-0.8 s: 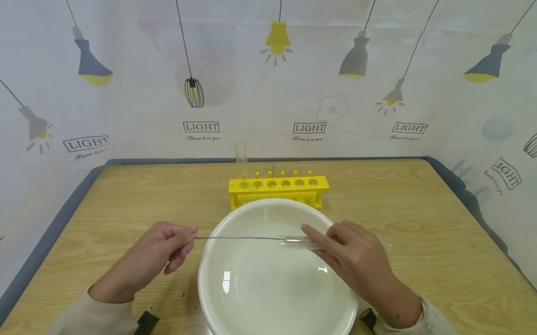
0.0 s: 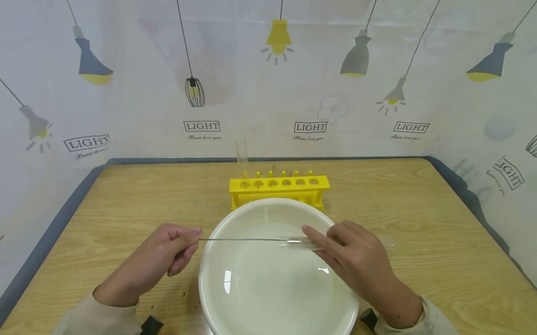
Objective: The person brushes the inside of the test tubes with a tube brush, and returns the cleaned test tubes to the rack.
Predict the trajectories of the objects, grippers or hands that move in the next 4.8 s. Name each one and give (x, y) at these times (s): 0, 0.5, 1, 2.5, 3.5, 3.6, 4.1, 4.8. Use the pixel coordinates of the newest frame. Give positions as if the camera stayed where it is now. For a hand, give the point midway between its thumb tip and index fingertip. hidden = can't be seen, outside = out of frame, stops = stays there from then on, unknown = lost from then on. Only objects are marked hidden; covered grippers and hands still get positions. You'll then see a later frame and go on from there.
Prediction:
wire tube brush: (263, 240) (268, 243) (272, 248) (288, 261) (292, 270) (292, 270) (287, 272) (277, 253)
clear glass test tube: (336, 245) (335, 245) (332, 247) (324, 259) (326, 270) (326, 270) (327, 274) (331, 254)
left hand: (199, 240) (203, 242) (208, 250) (237, 271) (234, 275) (233, 275) (227, 274) (216, 262)
right hand: (308, 235) (306, 236) (304, 238) (293, 254) (298, 262) (298, 263) (302, 263) (303, 251)

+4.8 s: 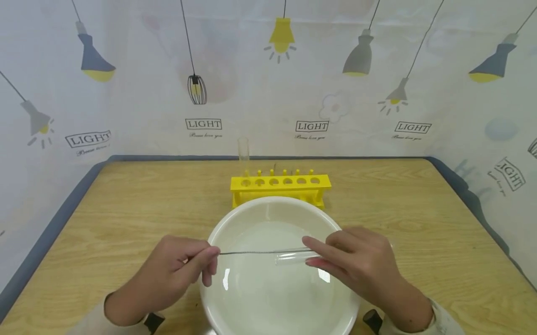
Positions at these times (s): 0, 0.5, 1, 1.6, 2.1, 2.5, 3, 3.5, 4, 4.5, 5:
wire tube brush: (279, 251) (274, 250) (277, 253) (270, 246) (267, 242) (268, 242) (263, 240) (256, 239) (249, 235) (249, 235) (242, 233)
clear glass test tube: (332, 253) (330, 253) (332, 254) (336, 253) (339, 247) (342, 247) (344, 244) stops
left hand: (217, 260) (213, 255) (221, 259) (212, 247) (206, 245) (206, 247) (200, 243) (192, 241) (187, 237) (186, 237) (179, 232)
right hand: (305, 249) (305, 247) (308, 250) (311, 248) (315, 241) (318, 241) (319, 239) stops

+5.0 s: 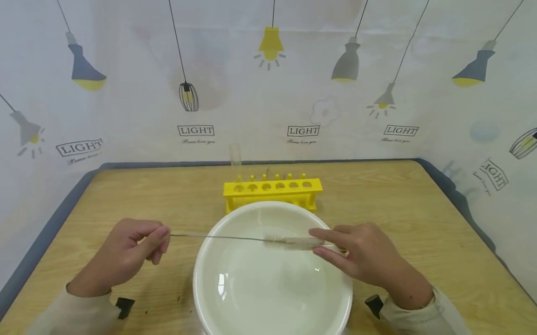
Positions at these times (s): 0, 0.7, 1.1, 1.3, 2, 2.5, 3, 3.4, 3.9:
wire tube brush: (234, 237) (225, 233) (224, 233) (224, 232) (225, 233) (216, 228) (215, 237) stops
clear glass test tube: (336, 245) (336, 244) (337, 243) (340, 242) (345, 242) (359, 232) (355, 173) (349, 145) (335, 147)
left hand: (171, 238) (162, 233) (160, 234) (160, 234) (161, 235) (154, 230) stops
right hand: (310, 239) (313, 237) (314, 237) (316, 237) (321, 236) (333, 226) (342, 176) (334, 159) (321, 159)

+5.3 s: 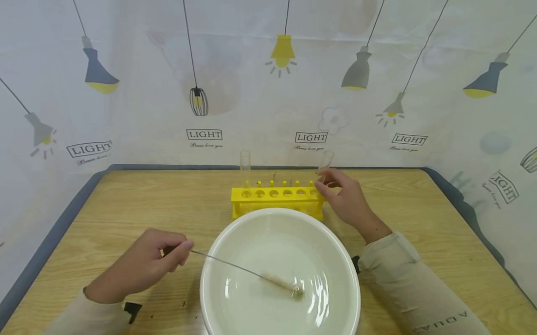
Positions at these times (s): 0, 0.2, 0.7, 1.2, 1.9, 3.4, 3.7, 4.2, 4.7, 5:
wire tube brush: (237, 267) (240, 267) (244, 269) (247, 269) (246, 269) (244, 269) (247, 268) (240, 261) (239, 255) (235, 249)
clear glass test tube: (246, 169) (246, 169) (246, 169) (246, 169) (246, 168) (345, 211) (344, 234) (347, 246) (346, 255) (348, 258)
left hand: (192, 250) (195, 251) (199, 253) (202, 256) (202, 255) (202, 252) (204, 249) (198, 240) (189, 235) (182, 230)
right hand: (314, 179) (315, 178) (305, 193) (261, 175) (245, 174) (321, 200) (324, 222) (321, 233) (318, 246) (324, 250)

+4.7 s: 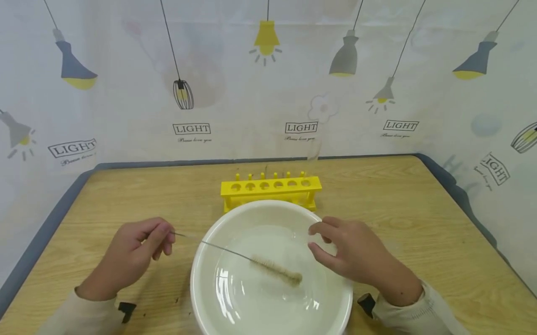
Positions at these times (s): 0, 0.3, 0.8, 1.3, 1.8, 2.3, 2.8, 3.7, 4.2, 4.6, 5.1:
wire tube brush: (228, 250) (224, 244) (218, 233) (219, 230) (228, 228) (238, 231) (244, 231) (251, 243) (261, 243) (266, 244) (269, 250)
left hand: (177, 231) (169, 227) (158, 221) (160, 221) (171, 220) (178, 226) (182, 231) (187, 249) (195, 252) (202, 257) (209, 257)
right hand: (309, 238) (315, 241) (320, 246) (316, 247) (314, 244) (311, 245) (307, 238) (302, 237) (300, 239) (300, 240) (301, 246)

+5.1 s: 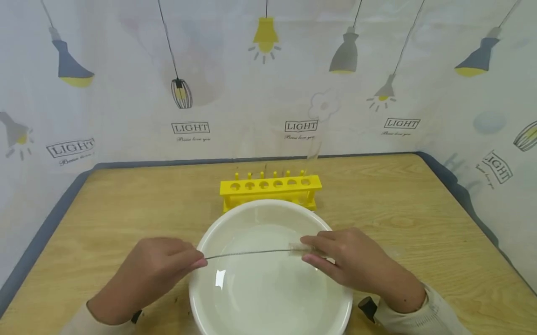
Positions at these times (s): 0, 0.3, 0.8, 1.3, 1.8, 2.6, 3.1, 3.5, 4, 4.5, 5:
wire tube brush: (268, 250) (271, 251) (273, 251) (275, 253) (274, 249) (281, 258) (287, 268) (287, 273) (287, 270) (286, 267) (283, 263)
clear glass test tube: (341, 250) (341, 251) (342, 253) (339, 255) (336, 249) (331, 254) (329, 261) (328, 267) (328, 264) (320, 263) (317, 259)
left hand: (207, 258) (210, 258) (210, 257) (213, 260) (212, 262) (222, 273) (231, 283) (230, 285) (232, 280) (236, 279) (229, 278)
right hand: (301, 246) (301, 247) (301, 248) (298, 250) (295, 244) (290, 252) (287, 259) (286, 267) (285, 263) (283, 260) (280, 260)

